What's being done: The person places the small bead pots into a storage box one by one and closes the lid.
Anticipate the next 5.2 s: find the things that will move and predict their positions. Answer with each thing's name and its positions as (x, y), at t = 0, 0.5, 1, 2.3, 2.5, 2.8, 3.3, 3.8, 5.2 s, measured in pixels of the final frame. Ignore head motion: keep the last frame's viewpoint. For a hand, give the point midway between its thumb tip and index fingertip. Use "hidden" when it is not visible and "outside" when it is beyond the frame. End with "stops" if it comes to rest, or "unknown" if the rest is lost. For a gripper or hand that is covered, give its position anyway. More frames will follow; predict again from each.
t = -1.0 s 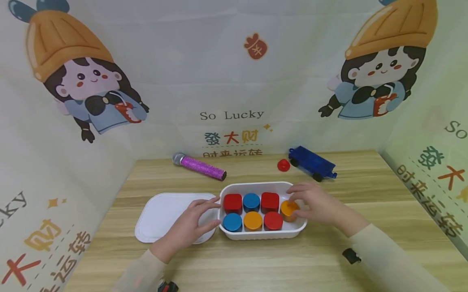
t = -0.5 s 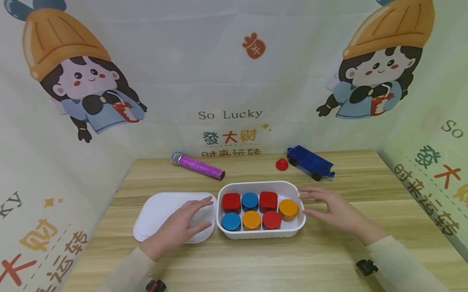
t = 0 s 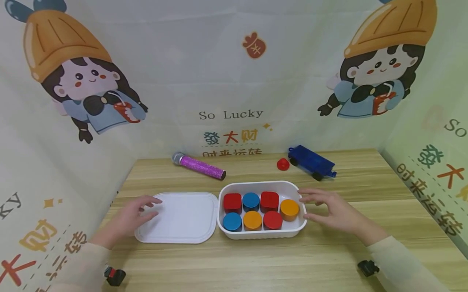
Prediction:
white storage box lid: (176, 217) (176, 217) (176, 217) (163, 206) (163, 194) (181, 189) (211, 186) (236, 194) (258, 186)
left hand: (160, 204) (145, 207) (146, 209) (132, 196) (130, 188) (145, 181) (169, 180) (191, 185) (205, 189)
right hand: (290, 204) (290, 204) (290, 204) (290, 203) (290, 203) (290, 204) (290, 203) (285, 192) (300, 192)

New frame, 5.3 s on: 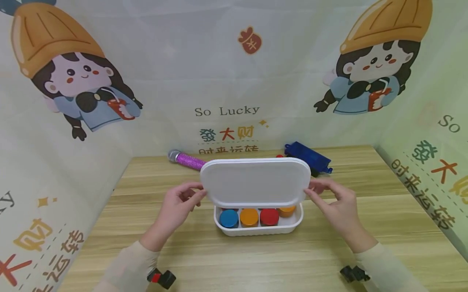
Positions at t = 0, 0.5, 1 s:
white storage box lid: (255, 182) (258, 191) (259, 202)
left hand: (203, 186) (209, 185) (213, 196)
right hand: (297, 186) (293, 185) (289, 193)

